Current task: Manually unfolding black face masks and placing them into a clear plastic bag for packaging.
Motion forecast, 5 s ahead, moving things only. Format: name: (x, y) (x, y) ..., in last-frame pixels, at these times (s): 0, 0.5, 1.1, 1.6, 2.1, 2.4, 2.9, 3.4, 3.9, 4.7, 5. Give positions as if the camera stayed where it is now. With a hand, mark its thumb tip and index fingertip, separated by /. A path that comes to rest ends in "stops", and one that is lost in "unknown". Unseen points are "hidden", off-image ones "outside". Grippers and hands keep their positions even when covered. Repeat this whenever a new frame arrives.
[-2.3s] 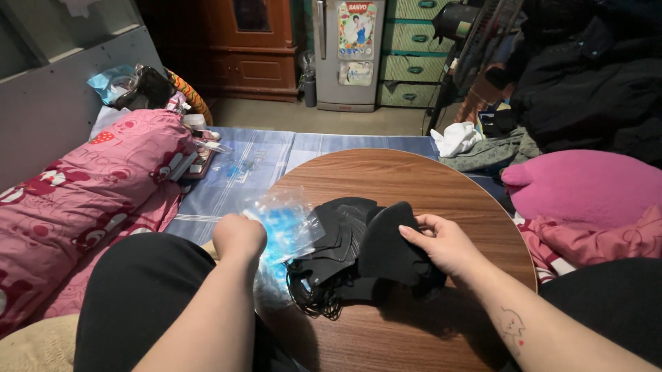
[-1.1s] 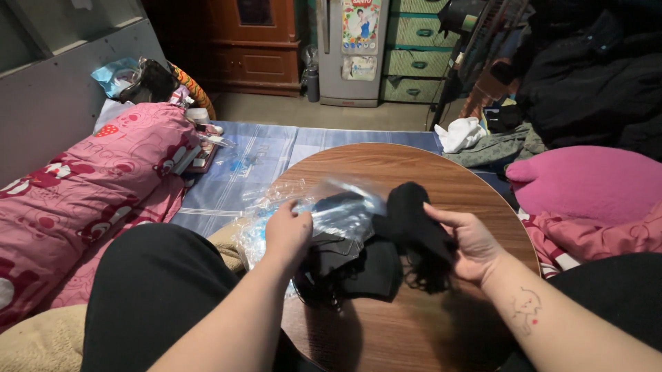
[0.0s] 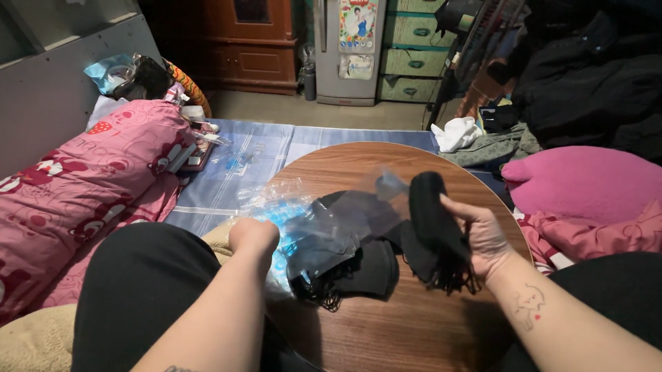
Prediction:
stack of black face masks: (437, 225) (426, 234) (411, 263) (403, 256) (396, 256) (394, 264) (394, 273) (399, 269) (395, 257) (398, 251) (396, 231)
clear plastic bag: (329, 225) (345, 219) (339, 236) (335, 217) (326, 234) (350, 233) (348, 227) (340, 224) (337, 225) (341, 228) (355, 227)
left hand: (266, 232)/(257, 240) (282, 183)/(334, 235) (316, 221)/(328, 233) (295, 171)/(324, 179) (333, 188)/(341, 197) (362, 218)/(363, 239) (369, 228)/(378, 235) (377, 231)/(392, 221) (372, 220)/(383, 209) (387, 223)/(399, 211) (408, 241)/(421, 230)
right hand: (444, 203)/(430, 197) (432, 208)/(418, 203) (414, 234)/(399, 228) (410, 234)/(410, 233) (397, 238)/(395, 220) (390, 262)/(378, 221) (391, 270)/(379, 238) (394, 243)/(388, 243) (401, 219)/(391, 233) (399, 214)/(393, 217) (399, 226)/(398, 227)

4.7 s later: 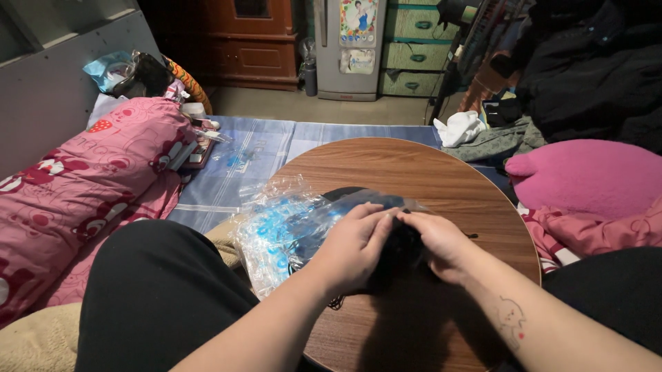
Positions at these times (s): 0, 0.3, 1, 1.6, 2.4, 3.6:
stack of black face masks: (399, 248) (398, 228) (407, 238) (386, 235) (363, 195) (366, 206)
clear plastic bag: (341, 225) (356, 224) (402, 234) (397, 235) (366, 189) (366, 200)
left hand: (389, 220)/(401, 208) (410, 238)/(423, 227) (402, 224)/(395, 223) (370, 213)/(362, 223) (343, 190)/(345, 190) (349, 191)/(342, 199)
right hand: (400, 211)/(394, 214) (400, 223)/(399, 224) (403, 217)/(399, 218) (396, 226)/(399, 222) (414, 239)/(406, 204) (395, 201)/(387, 218)

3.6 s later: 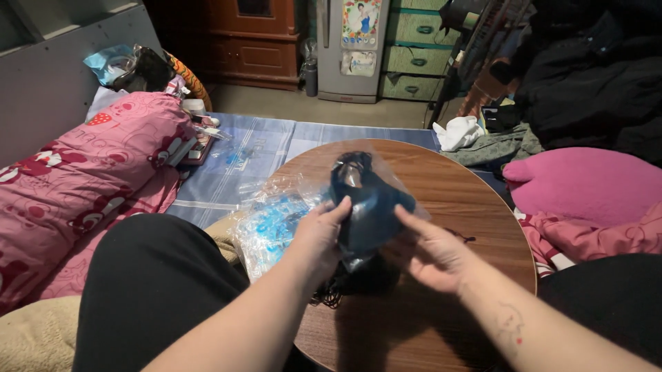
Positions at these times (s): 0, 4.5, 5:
left hand: (351, 192)/(344, 199) (351, 211)/(358, 222) (358, 231)/(356, 234)

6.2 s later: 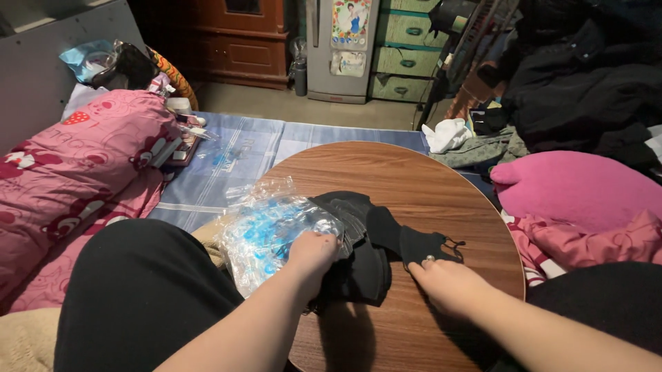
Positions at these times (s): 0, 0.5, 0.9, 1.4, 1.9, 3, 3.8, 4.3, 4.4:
black face mask: (424, 248) (425, 239) (366, 281) (373, 271) (345, 265) (338, 239) (371, 267) (341, 221) (312, 205)
black face mask: (384, 227) (384, 227) (384, 227) (384, 227) (386, 228) (359, 237) (377, 265) hidden hidden
left hand: (331, 246)/(336, 257) (328, 234)/(333, 244) (363, 215)/(368, 245) (383, 256)/(376, 268) (344, 243)/(350, 251) (342, 215)/(355, 230) (382, 264)/(388, 276) (341, 199)/(340, 226) (305, 184)/(308, 209)
right hand: (427, 285)/(421, 271) (436, 238)/(437, 232) (375, 282)/(374, 274) (387, 233)/(385, 235) (385, 266)/(390, 251) (393, 262)/(381, 261) (391, 244)/(381, 209) (390, 246)/(395, 231) (381, 256)/(400, 241)

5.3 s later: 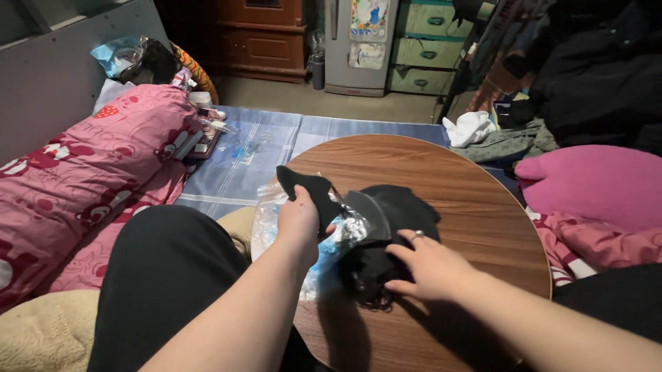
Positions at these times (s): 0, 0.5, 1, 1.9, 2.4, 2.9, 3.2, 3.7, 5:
pile of black face masks: (388, 238) (441, 266) (445, 268) (450, 288) stops
pile of clear bags with blue print: (323, 246) (348, 251) (325, 237) stops
black face mask: (308, 196) (319, 215) (331, 220) (345, 216) (368, 223) (376, 222) (399, 242) (400, 249) (362, 218)
black face mask: hidden hidden (430, 243) (440, 203) (398, 211) (386, 214) (407, 242) (405, 250) hidden
left hand: (296, 184)/(309, 198) (306, 207)/(322, 219) (319, 208)/(330, 224) (340, 200)/(344, 217) (345, 180)/(383, 200) (373, 191)/(383, 206) (410, 227)/(416, 242) (411, 234)/(411, 252) (365, 197)/(380, 219)
right hand: (390, 286)/(391, 250) (441, 259)/(457, 263) (408, 280)/(414, 238) (474, 197)/(461, 191) (422, 224)/(411, 210) (440, 222)/(434, 193) (420, 215)/(410, 193) (394, 221)/(388, 201) (391, 244)/(388, 227)

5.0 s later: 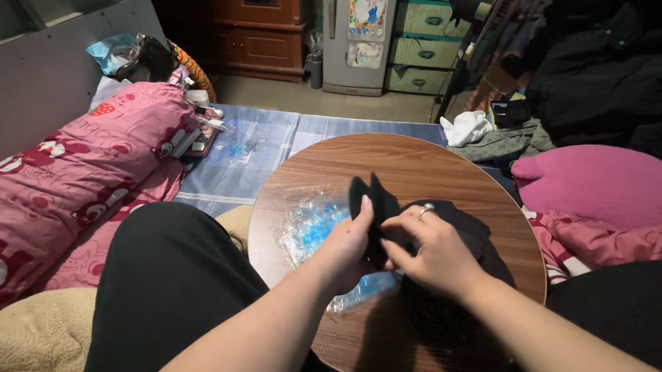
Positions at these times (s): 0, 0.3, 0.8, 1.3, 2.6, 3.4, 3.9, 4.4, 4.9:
black face mask: (362, 217) (370, 221) (402, 235) (405, 240) (362, 218) (361, 219) (373, 221) (383, 225) (385, 222)
black face mask: (385, 215) (392, 213) (411, 232) (412, 241) hidden hidden hidden hidden hidden
black face mask: hidden hidden hidden hidden (437, 255) (438, 246) (392, 227) (412, 235) (416, 239)
left hand: (365, 195)/(380, 218) (383, 202)/(393, 223) (409, 213)/(411, 233) (408, 224)/(422, 236) (352, 196)/(358, 217) (349, 200)/(359, 223) (379, 204)/(390, 225) (390, 211)/(403, 234) (403, 213)/(407, 227)
right hand: (390, 243)/(387, 226) (402, 220)/(400, 212) (416, 198)/(418, 190) (419, 207)/(415, 206) (449, 247)/(458, 234) (440, 263)/(455, 249) (397, 236)/(411, 233) (409, 227)/(416, 205) (421, 211)/(421, 205)

